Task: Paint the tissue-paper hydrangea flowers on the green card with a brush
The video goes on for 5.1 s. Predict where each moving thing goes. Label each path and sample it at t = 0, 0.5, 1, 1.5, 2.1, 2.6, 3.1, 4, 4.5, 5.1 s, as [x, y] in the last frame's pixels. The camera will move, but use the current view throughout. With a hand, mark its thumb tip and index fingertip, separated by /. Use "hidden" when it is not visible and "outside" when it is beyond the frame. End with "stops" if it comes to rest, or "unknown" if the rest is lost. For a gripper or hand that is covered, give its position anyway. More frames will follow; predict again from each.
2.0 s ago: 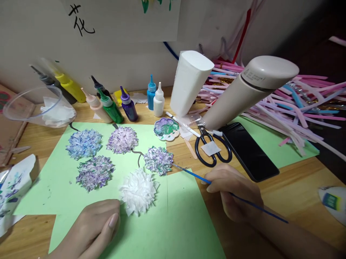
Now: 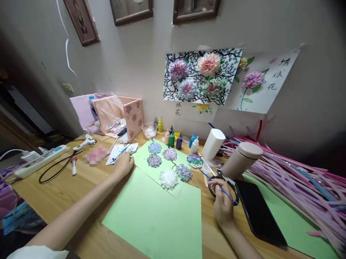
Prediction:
thin blue paintbrush: [219, 187] [219, 185] [227, 192] [229, 192] [235, 194] [208, 174] [210, 170] [206, 167] [205, 166] [197, 179]
green card with tissue-paper hydrangeas: [161, 164] [161, 164] [163, 165] [152, 168] [144, 160] [141, 158] [141, 153] [142, 168] [148, 168] [148, 164]
left hand: [133, 156]/[132, 156] [135, 160]/[130, 157] [136, 158]/[134, 159] [126, 168]/[128, 169] [117, 162]/[117, 162] [116, 164]/[114, 165] [115, 164]/[114, 164] [116, 175]/[114, 177] [123, 175]/[122, 178] [158, 177]/[163, 174]
right hand: [217, 185]/[210, 184] [219, 186]/[212, 185] [224, 189]/[217, 188] [227, 189]/[221, 187] [233, 190]/[227, 187] [209, 174]/[204, 172] [209, 169]/[205, 169] [206, 166]/[201, 167] [204, 165]/[199, 167] [200, 179]/[195, 181]

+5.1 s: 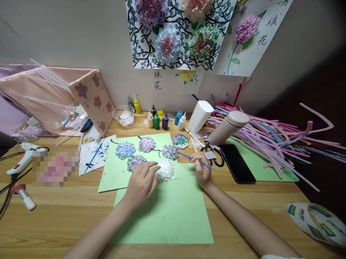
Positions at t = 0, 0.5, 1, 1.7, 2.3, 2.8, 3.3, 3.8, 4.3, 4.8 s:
thin blue paintbrush: [194, 160] [194, 164] [193, 165] [187, 161] [200, 148] [196, 145] [195, 146] stops
left hand: [155, 174]/[160, 168] [157, 156]/[162, 152] [156, 157]/[159, 158] stops
right hand: [197, 160]/[192, 162] [195, 163]/[191, 168] [194, 165]/[190, 169] [187, 163]/[182, 163] [202, 147]/[196, 147] [197, 145]/[190, 145] [195, 146]/[188, 145] stops

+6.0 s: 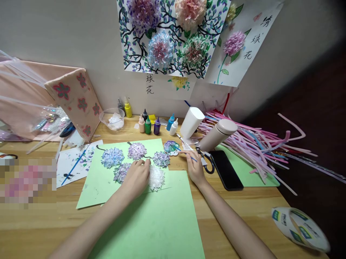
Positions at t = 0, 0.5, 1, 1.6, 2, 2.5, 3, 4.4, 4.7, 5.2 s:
thin blue paintbrush: [187, 155] [185, 168] [182, 168] [182, 168] [186, 161] [191, 157] [187, 158] [183, 158] stops
right hand: [188, 155]/[181, 154] [184, 170]/[180, 169] [182, 170]/[178, 171] [182, 169]/[177, 170] [188, 164]/[181, 162] [196, 159]/[188, 160] [190, 160]/[184, 162] [182, 161]/[178, 159] [182, 161]/[176, 158] [181, 161]/[175, 157]

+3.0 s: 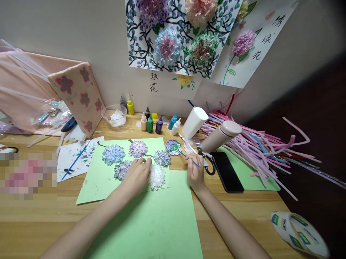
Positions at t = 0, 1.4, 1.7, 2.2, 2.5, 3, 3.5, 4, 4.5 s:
thin blue paintbrush: [188, 158] [184, 158] [183, 157] [182, 157] [183, 158] [183, 156] [186, 156] [187, 169] [185, 167]
right hand: [191, 160]/[185, 161] [183, 160]/[179, 159] [183, 161]/[177, 157] [182, 161]/[176, 157] [183, 160]/[177, 157] [183, 159]/[176, 154] [187, 158]/[180, 154] [190, 170]/[183, 172] [188, 168]/[180, 170]

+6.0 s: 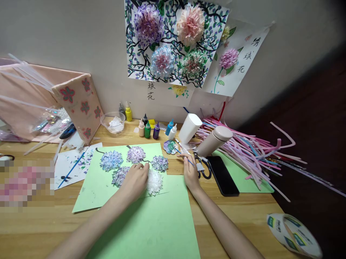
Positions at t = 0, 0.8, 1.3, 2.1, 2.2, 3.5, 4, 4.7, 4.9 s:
thin blue paintbrush: [184, 156] [183, 155] [185, 155] [185, 155] [184, 155] [176, 173] stops
right hand: [186, 158]/[179, 156] [183, 157]/[175, 156] [186, 156]/[178, 156] [185, 156]/[178, 155] [184, 157]/[178, 155] [178, 174]/[173, 174] stops

